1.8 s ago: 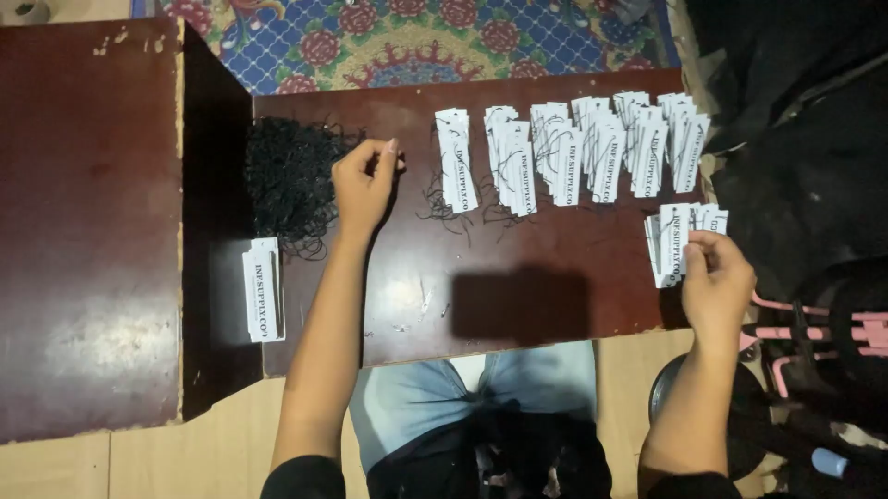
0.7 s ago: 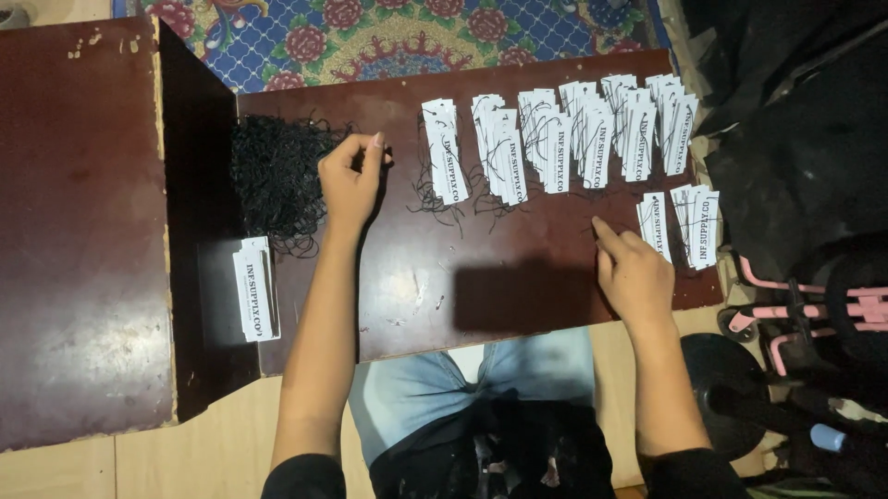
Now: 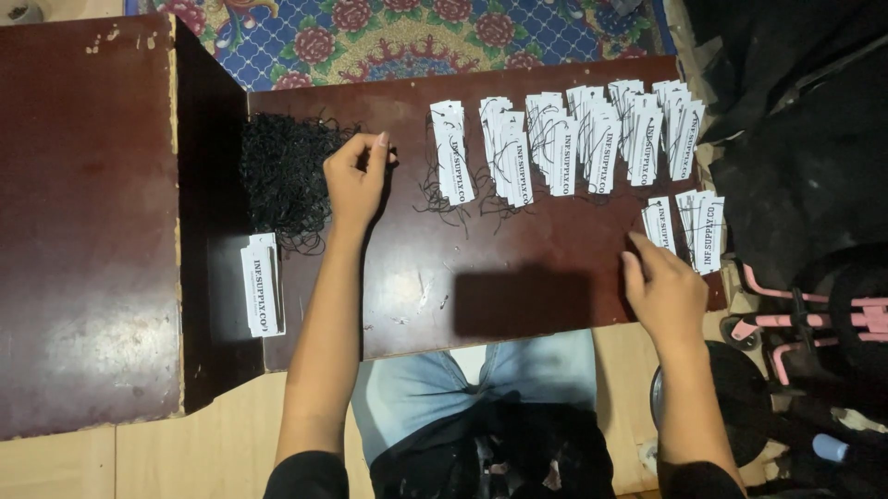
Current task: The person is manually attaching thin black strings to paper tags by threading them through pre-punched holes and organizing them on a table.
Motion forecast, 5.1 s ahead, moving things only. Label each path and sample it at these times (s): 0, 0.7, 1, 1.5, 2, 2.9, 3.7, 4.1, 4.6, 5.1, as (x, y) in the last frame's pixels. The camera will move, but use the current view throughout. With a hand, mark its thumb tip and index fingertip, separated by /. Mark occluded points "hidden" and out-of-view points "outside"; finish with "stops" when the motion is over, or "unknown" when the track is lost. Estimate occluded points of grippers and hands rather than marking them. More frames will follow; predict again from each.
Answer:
thin black string: hidden hidden hidden hidden hidden hidden (328, 126) (339, 128) (377, 178) (382, 179)
left hand: (383, 135)/(392, 149) (382, 136)/(389, 150) (383, 136)/(391, 148) (342, 128)/(345, 122) (353, 143)/(352, 141) (348, 147)/(347, 150) (327, 130)/(321, 113) (334, 130)/(336, 126) (381, 165)/(378, 161) (386, 169)/(384, 163)
right hand: (623, 256)/(627, 237) (590, 218)/(619, 208) (568, 230)/(611, 217) (453, 241)/(464, 222) (363, 228)/(365, 217) (363, 223)/(366, 217) (365, 224)/(367, 218) (362, 218)/(362, 213) (373, 192)/(370, 189) (378, 188)/(375, 195)

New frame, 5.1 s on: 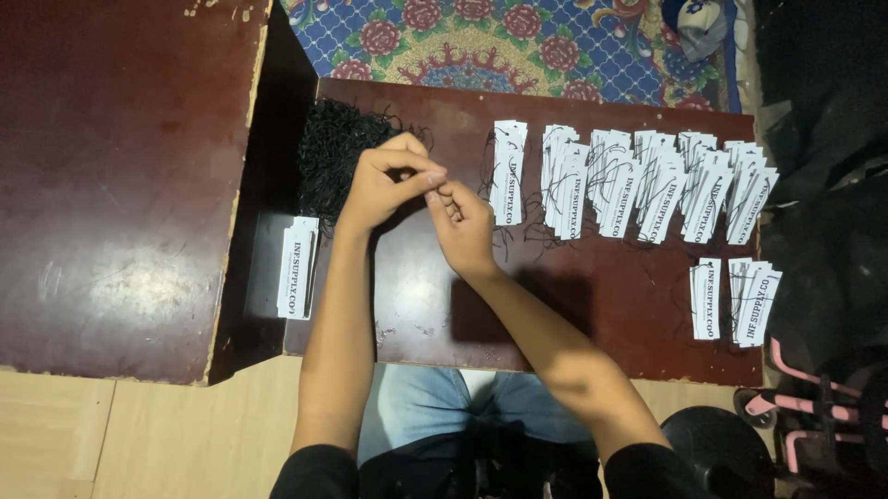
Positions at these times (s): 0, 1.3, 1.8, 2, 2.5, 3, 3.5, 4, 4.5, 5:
white paper tag: (296, 272) (296, 272) (296, 272) (296, 272) (296, 272) (296, 272) (296, 272) (292, 273) (291, 270) (395, 210)
thin black string: (438, 186) (448, 176) (450, 179) (448, 177) (455, 184) (445, 180) (441, 163) stops
left hand: (446, 177)/(446, 171) (433, 168)/(454, 153) (443, 184)/(450, 172) (440, 181)/(446, 165) (451, 198)/(457, 180) (448, 175)/(451, 165) (439, 159)/(441, 158) (437, 159)/(440, 159) (436, 158)/(440, 158) (441, 165)/(436, 158)
right hand: (431, 193)/(427, 199) (455, 180)/(448, 195) (457, 178)/(449, 196) (463, 177)/(452, 185) (458, 181)/(457, 212) (447, 186)/(450, 209) (280, 275)/(295, 251) (295, 279)/(293, 222) (287, 239)/(288, 229) (404, 185)/(418, 156)

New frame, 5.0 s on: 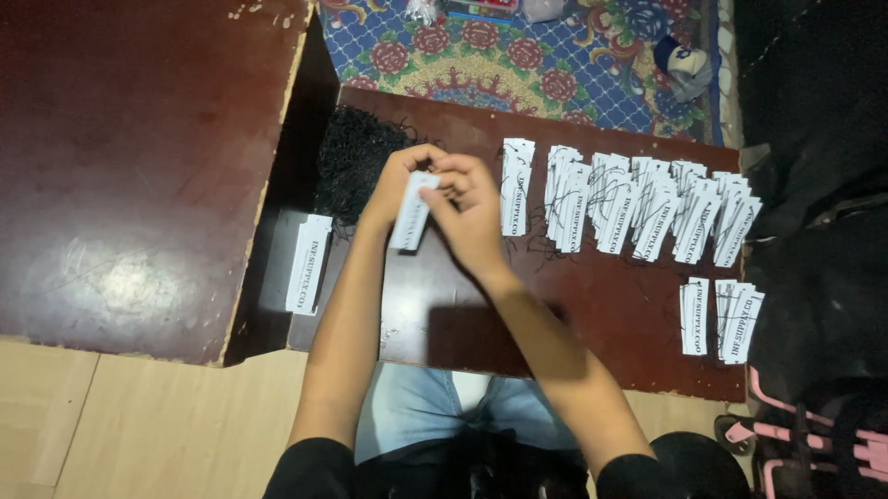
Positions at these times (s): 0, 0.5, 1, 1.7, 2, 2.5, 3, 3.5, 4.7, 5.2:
white paper tag: (412, 212) (462, 203) (467, 198) (473, 197) (464, 200) (452, 159) (440, 159) (444, 159) (480, 166) (686, 278)
thin black string: (455, 168) (454, 168) (459, 167) (470, 170) (472, 174) (446, 178) (445, 169) (441, 169) (475, 185) (679, 291)
left hand: (457, 174)/(452, 166) (462, 177)/(460, 167) (457, 171)/(460, 167) (463, 171)/(474, 174) (466, 174)/(473, 176) (440, 135)/(444, 136) (432, 131)/(433, 125) (437, 131)/(433, 122) (428, 131)/(441, 138) (430, 130)/(441, 140)
right hand: (424, 188)/(439, 161) (462, 178)/(465, 162) (468, 175)/(469, 157) (476, 176)/(476, 170) (473, 177)/(473, 181) (450, 219)/(447, 227) (455, 200)/(455, 203) (444, 201)/(442, 202) (487, 184)/(485, 176) (685, 296)/(686, 287)

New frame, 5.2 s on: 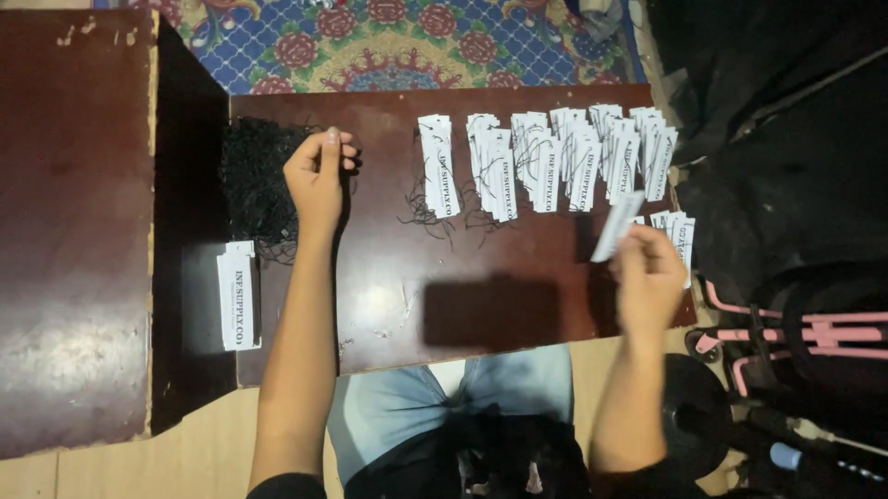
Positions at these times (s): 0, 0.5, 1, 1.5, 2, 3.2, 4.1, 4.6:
white paper tag: (617, 227) (651, 253) (640, 253) stops
thin black string: (619, 238) (661, 246) (652, 249) (643, 252) stops
thin black string: hidden hidden hidden hidden hidden (351, 161) (333, 128) (351, 140)
left hand: (334, 130)/(350, 138) (332, 132)/(349, 140) (334, 131)/(350, 138) (339, 147)/(343, 130) (307, 130)/(307, 113) (348, 157)/(359, 178) (323, 134)/(326, 116) (347, 140)/(346, 127)
right hand: (625, 242)/(623, 233) (664, 264)/(661, 260) (650, 248)/(649, 243) (409, 238)/(404, 229) (348, 196)/(340, 178) (362, 202)/(365, 207) (339, 232)/(354, 234) (344, 215)/(361, 218)

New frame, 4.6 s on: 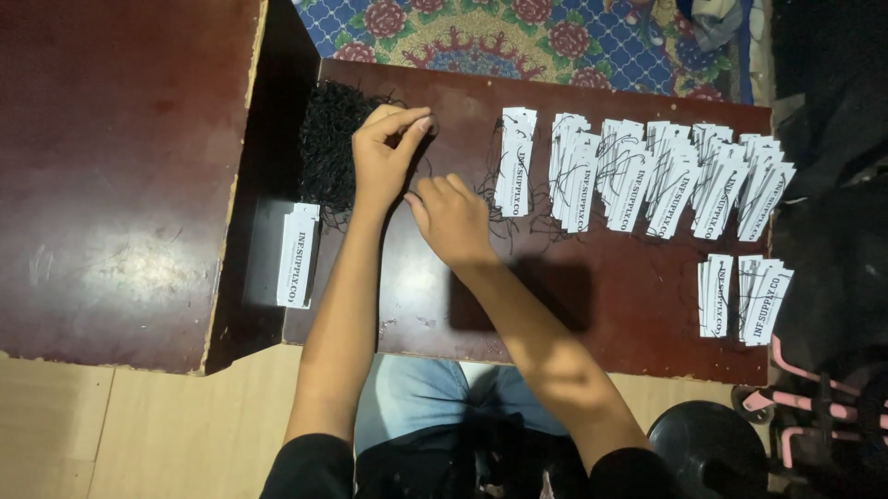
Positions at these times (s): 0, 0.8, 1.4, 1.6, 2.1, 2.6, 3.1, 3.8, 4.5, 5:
white paper tag: (296, 259) (296, 259) (298, 253) (297, 243) (464, 185) (472, 188) (472, 186) (469, 178) (476, 193) (446, 147)
thin black string: (431, 121) (424, 125) (436, 127) (436, 132) (444, 134) (456, 155) (459, 154) (465, 158) (474, 161) (455, 160)
left hand: (427, 120)/(429, 107) (420, 118)/(421, 132) (429, 125)/(439, 118) (433, 130)/(434, 124) (440, 132)/(443, 127) (459, 155)/(461, 152) (460, 156)/(464, 154) (464, 162)/(467, 159) (466, 165)/(470, 163) (420, 120)/(422, 125)
right hand: (409, 196)/(425, 202) (303, 246)/(305, 215) (308, 227)/(304, 203) (299, 229)/(300, 204) (471, 162)/(462, 133) (475, 164)/(478, 148) (473, 165)/(474, 147) (474, 161)/(469, 157) (485, 160)/(481, 164) (505, 174)/(502, 187)

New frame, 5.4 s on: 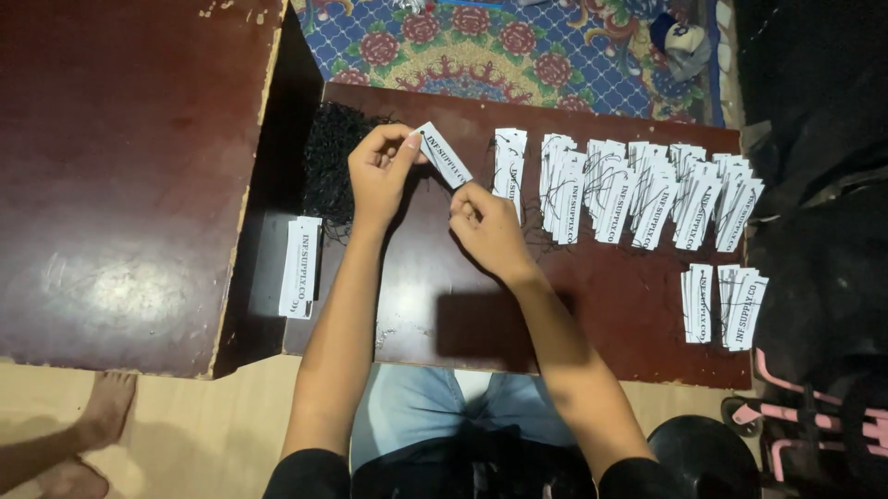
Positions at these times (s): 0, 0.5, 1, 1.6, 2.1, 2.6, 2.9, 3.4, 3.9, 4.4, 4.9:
white paper tag: (444, 157) (429, 159) (454, 177) (444, 157) (462, 178) (610, 232) (719, 293) (702, 300) stops
thin black string: (443, 168) (437, 186) (459, 192) (454, 177) (464, 193) (606, 243) (717, 297) (700, 295) stops
left hand: (416, 136)/(417, 135) (416, 133)/(418, 129) (450, 155)/(448, 153) (425, 138)/(427, 137) (449, 154)/(449, 155) (437, 148)/(439, 156) (439, 151)/(439, 159) (441, 151)/(441, 162) (412, 138)/(419, 125) (385, 133)/(393, 120) (396, 154)/(404, 139)
right hand: (459, 217)/(455, 216) (460, 217)/(448, 214) (467, 187)/(466, 169) (459, 190)/(462, 185) (475, 182)/(469, 175) (622, 236)/(615, 232) (730, 300)/(722, 294) (720, 305)/(720, 300) (584, 266)/(582, 262) (422, 216)/(416, 211) (414, 213)/(413, 203)

